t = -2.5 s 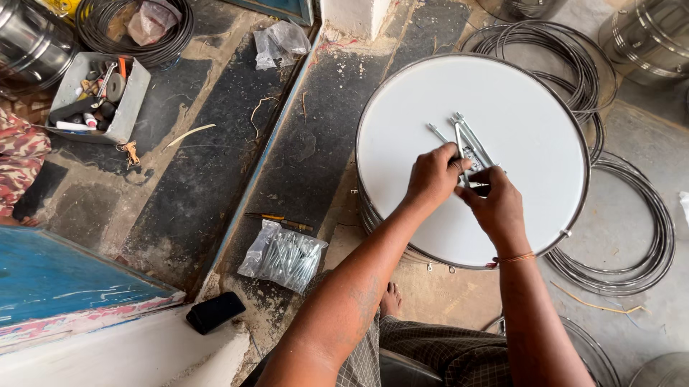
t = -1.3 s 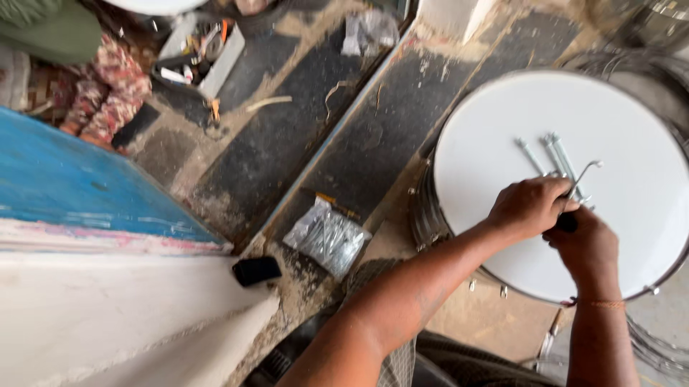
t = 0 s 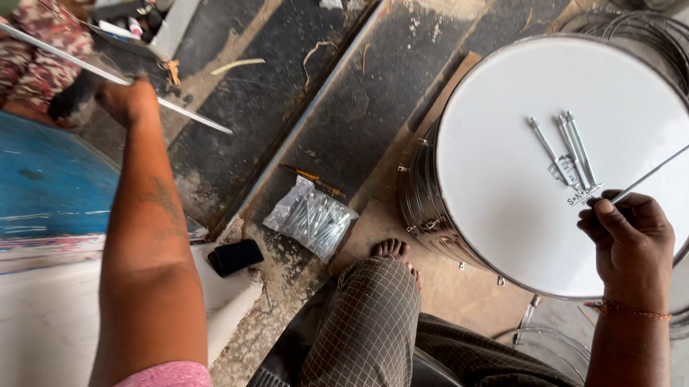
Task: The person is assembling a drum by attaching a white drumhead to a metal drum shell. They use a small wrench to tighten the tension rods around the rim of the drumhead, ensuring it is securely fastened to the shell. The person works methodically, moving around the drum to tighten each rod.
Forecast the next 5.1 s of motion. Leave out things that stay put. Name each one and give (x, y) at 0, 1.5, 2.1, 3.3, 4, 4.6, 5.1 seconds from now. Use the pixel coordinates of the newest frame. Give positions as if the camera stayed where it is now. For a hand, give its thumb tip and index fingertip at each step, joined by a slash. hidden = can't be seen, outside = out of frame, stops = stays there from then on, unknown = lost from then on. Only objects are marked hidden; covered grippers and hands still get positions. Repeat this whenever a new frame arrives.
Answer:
loose white drumhead: (113, 78) (217, 237) (266, 237) stops
hooked metal tension rod: (648, 175) (653, 187) (661, 184) (625, 185) (619, 188) (620, 187) (571, 205)
left hand: (140, 69)/(113, 74) (165, 255)/(114, 237) (317, 187)/(299, 162) (641, 209)/(604, 205) (633, 210)/(595, 207) (625, 207)/(591, 205) (600, 201)/(580, 195)
right hand: (603, 205)/(610, 206) (613, 207)/(622, 211) (607, 217)/(611, 214) (575, 236)/(600, 230) (567, 240)/(586, 236) (587, 236)/(587, 227) (542, 231)/(567, 228)

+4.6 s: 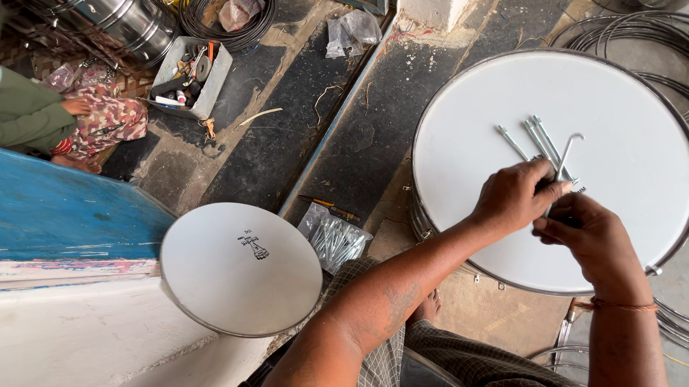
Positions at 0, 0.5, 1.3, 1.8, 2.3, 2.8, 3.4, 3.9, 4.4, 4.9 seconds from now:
steel drum with white head: (551, 172) (551, 172) (551, 172) (551, 172) (551, 172) (511, 167) (501, 167) (488, 155) (482, 141) (482, 141)
hooked metal tension rod: (561, 168) (524, 190) (526, 180) (514, 170) (604, 199) (618, 302) (634, 255) (647, 217) (601, 258) (587, 247)
left hand: (569, 184)/(542, 188) (542, 183)/(526, 180) (547, 189)/(519, 194) (537, 175)/(514, 185) (548, 190)/(537, 174) (396, 159)/(395, 153) (390, 168)/(387, 167) (386, 225)/(385, 232) (409, 252)/(392, 248) (599, 270)/(579, 263)
right hand: (539, 216)/(541, 208) (507, 219)/(531, 214) (499, 226)/(522, 224) (493, 238)/(518, 231) (621, 184)/(607, 192) (607, 300)/(605, 308) (582, 267)/(571, 266) (637, 220)/(622, 219) (602, 259)/(608, 257) (578, 254)/(589, 253)

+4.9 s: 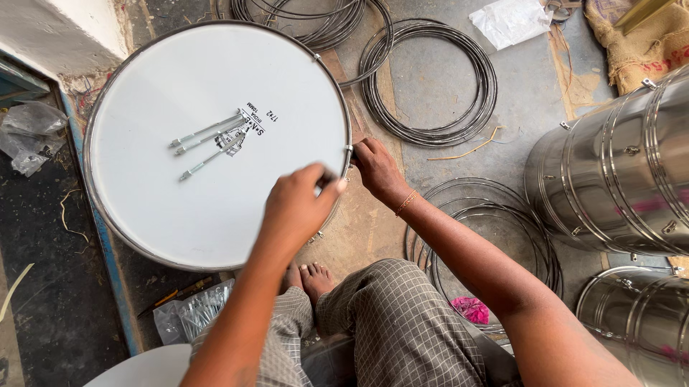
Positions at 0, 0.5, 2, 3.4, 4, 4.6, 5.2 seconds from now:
hooked metal tension rod: (351, 151) (357, 140) (365, 145) (380, 151) (384, 149) (392, 142) (397, 138)
left hand: (340, 188)/(332, 191) (355, 140)/(341, 135) (365, 142)/(350, 138) (347, 144)/(329, 143) (351, 147)/(333, 148) (344, 140)/(326, 140) (351, 141)/(334, 140)
right hand: (352, 161)/(356, 154) (367, 175)/(367, 171) (356, 170)/(361, 152) (348, 164)/(349, 144) (351, 177)/(358, 159) (361, 153)/(365, 141) (354, 155)/(358, 144)

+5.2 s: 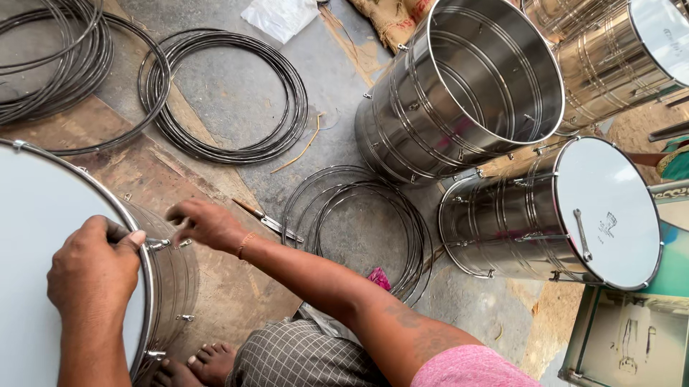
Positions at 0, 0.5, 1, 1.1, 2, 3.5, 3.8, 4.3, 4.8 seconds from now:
hooked metal tension rod: (157, 245) (155, 245) (177, 248) (177, 246) (171, 259) stops
hooked metal tension rod: outside outside outside outside (60, 300) outside outside (3, 335) (10, 343)
left hand: (141, 240)/(120, 250) (144, 232)/(118, 242) (173, 239)/(154, 240) (172, 239)/(153, 242) (52, 309)/(26, 322) outside outside (27, 323)/(25, 332) (29, 319)/(22, 328)
right hand: (173, 235)/(173, 220) (174, 252)/(168, 236) (208, 242)/(200, 232) (209, 239)/(203, 235) (76, 326)/(70, 308) (44, 370)/(40, 350) (50, 359)/(46, 349) (56, 375)/(62, 346) (56, 372)/(36, 357)

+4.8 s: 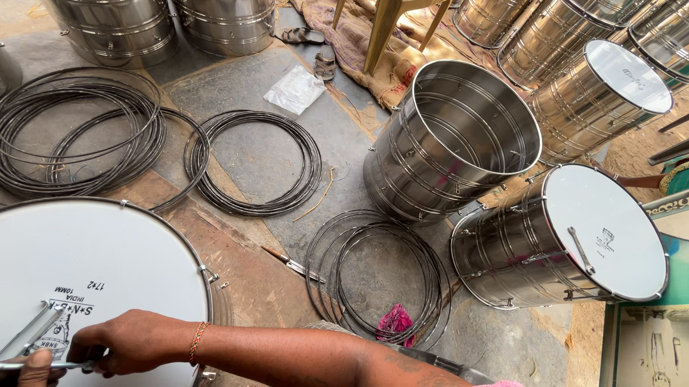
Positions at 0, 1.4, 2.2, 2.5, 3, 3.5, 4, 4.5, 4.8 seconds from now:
steel drum with white head: (88, 299) (88, 299) (57, 338) (28, 379) (127, 266) stops
hooked metal tension rod: (45, 365) (152, 234) (189, 219) (200, 215) (211, 273) (193, 293) (187, 299) (182, 304) (181, 305)
left hand: (66, 342)/(57, 352) outside outside outside outside (167, 295)/(163, 302) (180, 288)/(166, 282) (173, 293)/(154, 304) (172, 295)/(153, 303)
right hand: (92, 375)/(76, 362) (156, 237)/(162, 238) (208, 256)/(206, 254) (203, 229)/(207, 226) (212, 279)/(216, 274) (203, 293)/(203, 286) (223, 303)/(221, 294) (195, 313)/(196, 306) (190, 311)/(189, 293)

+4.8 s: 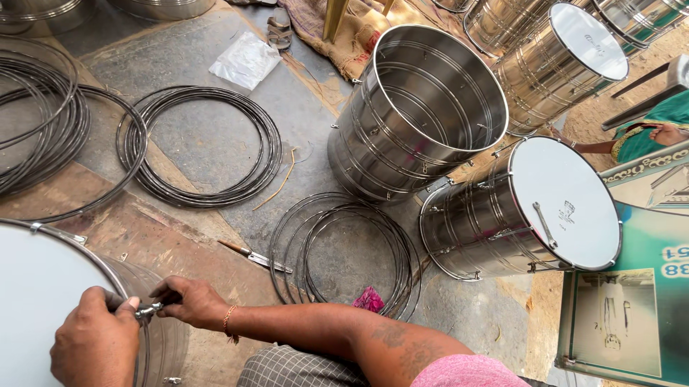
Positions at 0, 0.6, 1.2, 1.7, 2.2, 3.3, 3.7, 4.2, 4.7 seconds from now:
hooked metal tension rod: (149, 310) (147, 315) (147, 320) (144, 317) (147, 318) (164, 294) (170, 296) (165, 301) (153, 307)
left hand: (134, 304)/(113, 315) (134, 309)/(109, 321) (132, 312)/(108, 324) (130, 310)/(108, 323) (132, 310)/(108, 323) (141, 289)/(119, 293) (145, 295)/(129, 299) (147, 295)/(124, 304) (140, 298)/(118, 309)
right hand: (160, 315)/(156, 296) (160, 321)/(153, 299) (158, 325)/(144, 299) (159, 317)/(143, 294) (160, 324)/(147, 296) (176, 304)/(168, 291) (183, 296)/(182, 283) (177, 297)/(170, 291) (168, 302)/(170, 296)

